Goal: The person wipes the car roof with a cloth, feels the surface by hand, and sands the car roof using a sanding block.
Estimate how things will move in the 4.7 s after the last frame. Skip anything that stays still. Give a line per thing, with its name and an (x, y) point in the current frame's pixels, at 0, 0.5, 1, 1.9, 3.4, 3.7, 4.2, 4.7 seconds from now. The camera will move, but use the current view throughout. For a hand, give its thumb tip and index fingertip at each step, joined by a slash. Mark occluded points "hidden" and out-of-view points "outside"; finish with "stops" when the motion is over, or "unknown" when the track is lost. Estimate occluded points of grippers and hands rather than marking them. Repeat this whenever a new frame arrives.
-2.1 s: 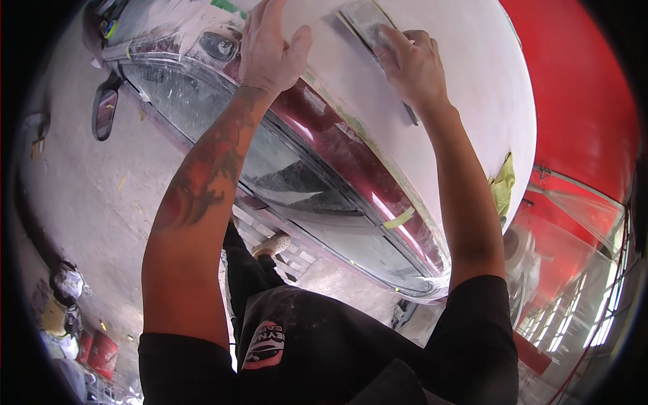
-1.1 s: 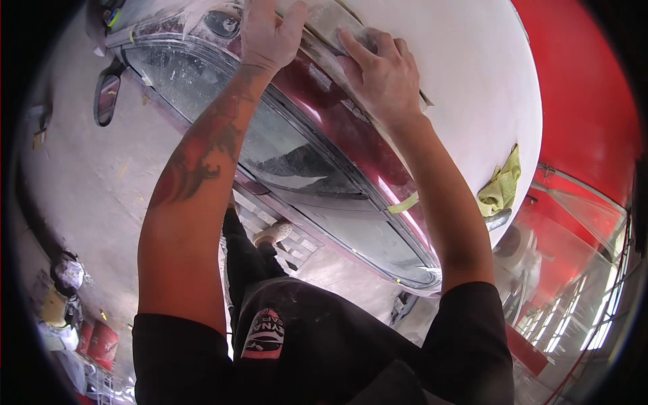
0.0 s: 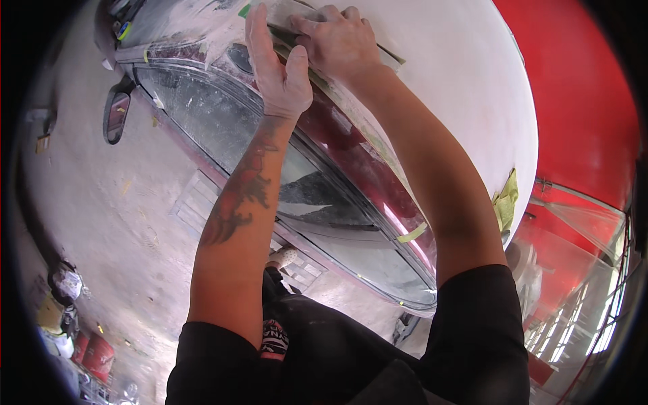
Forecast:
long grey sanding block: (332, 43) (419, 55) (433, 78) (401, 104) (461, 188) (405, 71) (403, 67) (448, 136)
left hand: (296, 47)/(257, 10) (318, 48)/(300, 8) (327, 49)/(315, 14) unknown
right hand: (306, 46)/(301, 28) (401, 60)/(401, 42) (414, 85)/(415, 63) (390, 116)/(382, 90) (448, 176)/(459, 160) (389, 73)/(389, 54) (389, 72)/(385, 49) (442, 145)/(443, 123)

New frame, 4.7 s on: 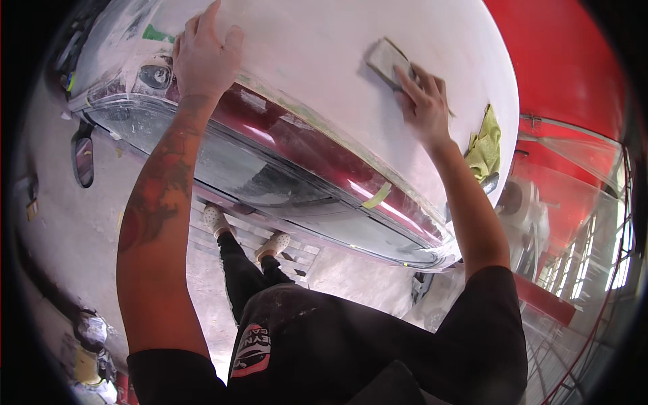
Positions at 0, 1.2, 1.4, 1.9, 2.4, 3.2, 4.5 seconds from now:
long grey sanding block: (410, 83) (392, 107) (389, 104) (377, 68) (366, 45) (337, 88) (241, 34)
left hand: (237, 27)/outside (224, 29)/(210, 2) (230, 29)/(215, 1) (234, 28)/outside (218, 31)/(196, 0) (202, 40)/(170, 17) (194, 53)/(153, 36)
right hand: (406, 94)/(400, 69) (379, 117)/(378, 92) (374, 110)/(372, 85) (358, 74)/(354, 49) (346, 59)/(339, 32) (330, 87)/(313, 60) (228, 40)/(212, 21)

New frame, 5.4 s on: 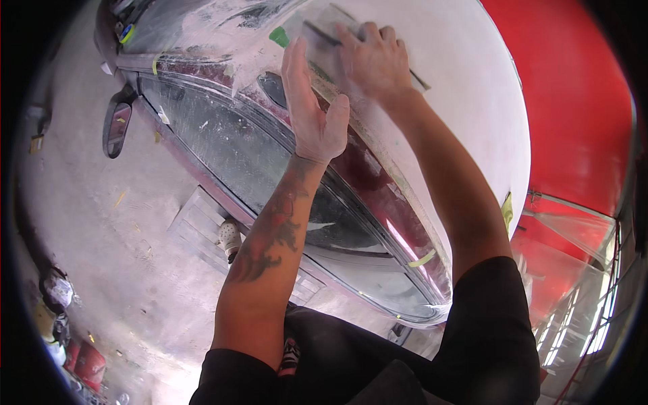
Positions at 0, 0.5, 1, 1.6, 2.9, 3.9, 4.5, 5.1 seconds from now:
long grey sanding block: (366, 49) (374, 34) (360, 51) (366, 103) (418, 93) (411, 165) (434, 175) (432, 213)
left hand: (350, 96)/(299, 42) (358, 98)/(308, 42) (350, 100)/(299, 44) (347, 101)/(295, 44) (347, 86)/(334, 42) (339, 86)/(333, 45) (342, 78)/(339, 40) (332, 64)/(324, 32)
right hand: (344, 49)/(338, 29) (353, 38)/(352, 21) (345, 59)/(339, 38) (352, 104)/(341, 80) (410, 104)/(404, 81) (402, 167)/(403, 145) (423, 177)/(429, 156) (430, 223)/(438, 207)

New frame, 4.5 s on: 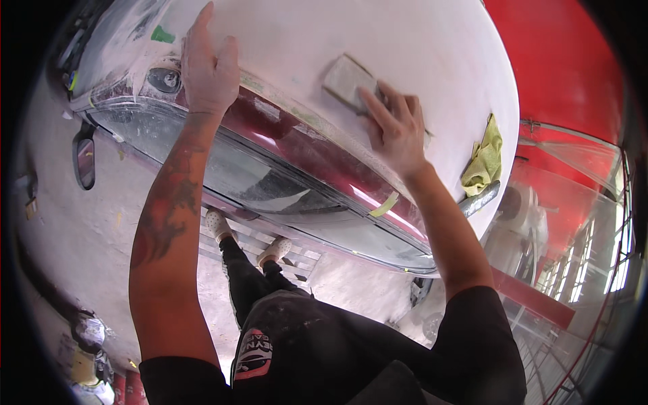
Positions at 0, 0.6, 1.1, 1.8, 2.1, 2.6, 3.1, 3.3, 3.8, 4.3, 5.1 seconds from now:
long grey sanding block: (376, 103) (390, 148) (391, 142) (410, 56) (411, 59) (398, 19) (372, 2) (320, 68) (293, 71) (270, 56) (334, 39)
left hand: (224, 38)/(211, 7) (213, 30)/(199, 6) (208, 29)/(193, 6) (215, 35)/(202, 9) (224, 37)/(208, 6) (232, 40)/(213, 7) (232, 43)/(214, 7) (224, 50)/(200, 16) (220, 49)/(193, 18) (222, 53)/(190, 19) (226, 55)/(198, 15)
right hand: (365, 108)/(361, 83) (392, 161)/(393, 140) (395, 156)/(397, 134) (405, 80)/(407, 58) (409, 78)/(409, 56) (390, 39)/(389, 19) (358, 23)/(358, 3) (331, 81)/(322, 53) (299, 78)/(288, 53) (276, 67)/(263, 40) (355, 67)/(337, 40)

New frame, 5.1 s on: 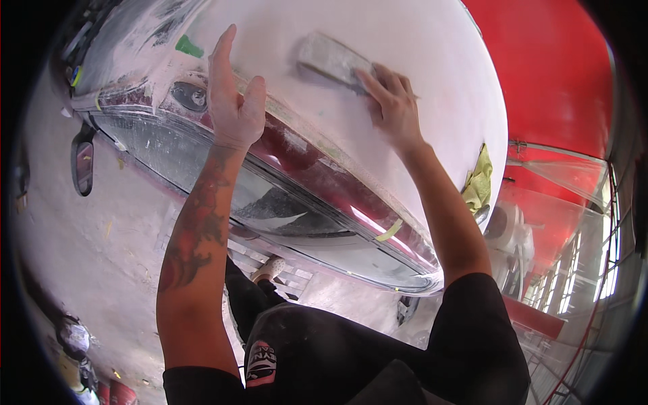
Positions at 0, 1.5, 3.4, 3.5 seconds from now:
long grey sanding block: (356, 73) (405, 152) (346, 90) (352, 111)
left hand: (259, 78)/(235, 30) (236, 61)/(224, 23) (247, 81)/(226, 35) (252, 80)/(231, 33)
right hand: (372, 102)/(360, 74) (408, 174)/(409, 155) (362, 102)/(346, 82) (367, 109)/(351, 89)

